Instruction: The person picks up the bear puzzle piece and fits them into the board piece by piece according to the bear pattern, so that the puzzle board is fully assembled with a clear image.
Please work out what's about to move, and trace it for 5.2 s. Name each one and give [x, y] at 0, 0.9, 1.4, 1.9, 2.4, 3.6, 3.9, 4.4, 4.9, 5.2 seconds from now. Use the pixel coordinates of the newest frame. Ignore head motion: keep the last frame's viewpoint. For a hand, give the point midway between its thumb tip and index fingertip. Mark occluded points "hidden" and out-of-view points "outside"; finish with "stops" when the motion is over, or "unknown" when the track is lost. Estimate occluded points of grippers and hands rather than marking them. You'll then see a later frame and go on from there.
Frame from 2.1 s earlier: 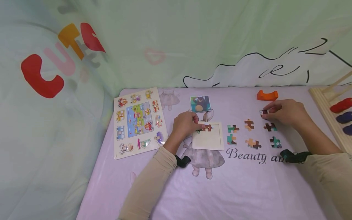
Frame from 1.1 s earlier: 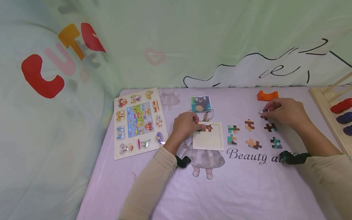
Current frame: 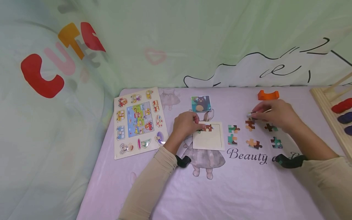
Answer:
dark purple corner puzzle piece: [251, 117] [232, 122] [226, 124] [222, 126] [219, 127] [215, 127] stops
right hand: [260, 114] [241, 120] [235, 121] [230, 123] [229, 125] [224, 126] stops

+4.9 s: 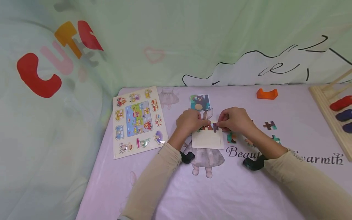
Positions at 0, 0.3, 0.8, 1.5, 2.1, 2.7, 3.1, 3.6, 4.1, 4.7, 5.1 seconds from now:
left hand: [212, 124] [213, 124] [213, 123] [214, 123] [213, 124] [205, 126] [205, 128] [206, 135] stops
right hand: [226, 124] [225, 125] [224, 127] [224, 127] [224, 128] [225, 128] [233, 119] [243, 122] [242, 126] stops

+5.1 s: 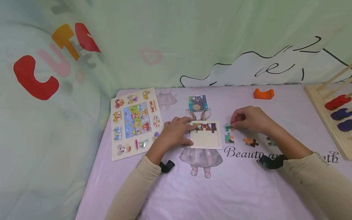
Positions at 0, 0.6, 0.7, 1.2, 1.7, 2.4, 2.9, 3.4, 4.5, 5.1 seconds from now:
teal and green edge puzzle piece: [229, 127] [221, 127] [218, 128] [207, 129] [200, 132] [197, 133] stops
right hand: [239, 125] [231, 124] [228, 124] [218, 127] [211, 129] stops

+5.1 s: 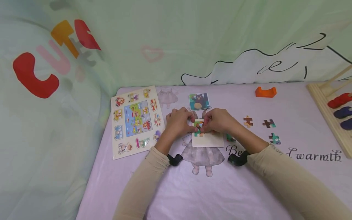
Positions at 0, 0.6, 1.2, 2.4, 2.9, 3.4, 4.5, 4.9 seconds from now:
brown and tan center puzzle piece: [248, 121] [248, 121] [248, 121] [248, 121] [248, 122] [248, 122] [245, 122] [237, 124]
right hand: [211, 128] [212, 128] [227, 121] [256, 119] [256, 120] [255, 120] [250, 118] [243, 120]

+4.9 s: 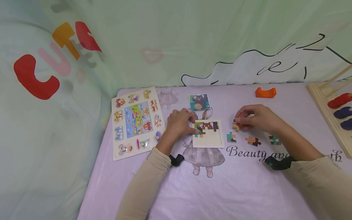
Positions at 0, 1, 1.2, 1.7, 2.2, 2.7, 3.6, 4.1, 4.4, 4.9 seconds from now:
brown and tan center puzzle piece: [237, 125] [218, 125] [216, 126] [213, 127] [209, 131] [206, 132] stops
right hand: [243, 120] [225, 121] [224, 121] [222, 125] [220, 129] [218, 131] [217, 132] [218, 131] [220, 129] [221, 129]

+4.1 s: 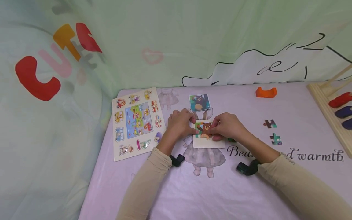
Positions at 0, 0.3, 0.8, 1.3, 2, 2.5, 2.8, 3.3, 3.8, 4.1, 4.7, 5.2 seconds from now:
right hand: [219, 131] [220, 129] [221, 129] [221, 129] [221, 130] [221, 129] [221, 129] [221, 129] [221, 130] [221, 130] [246, 122] [272, 119]

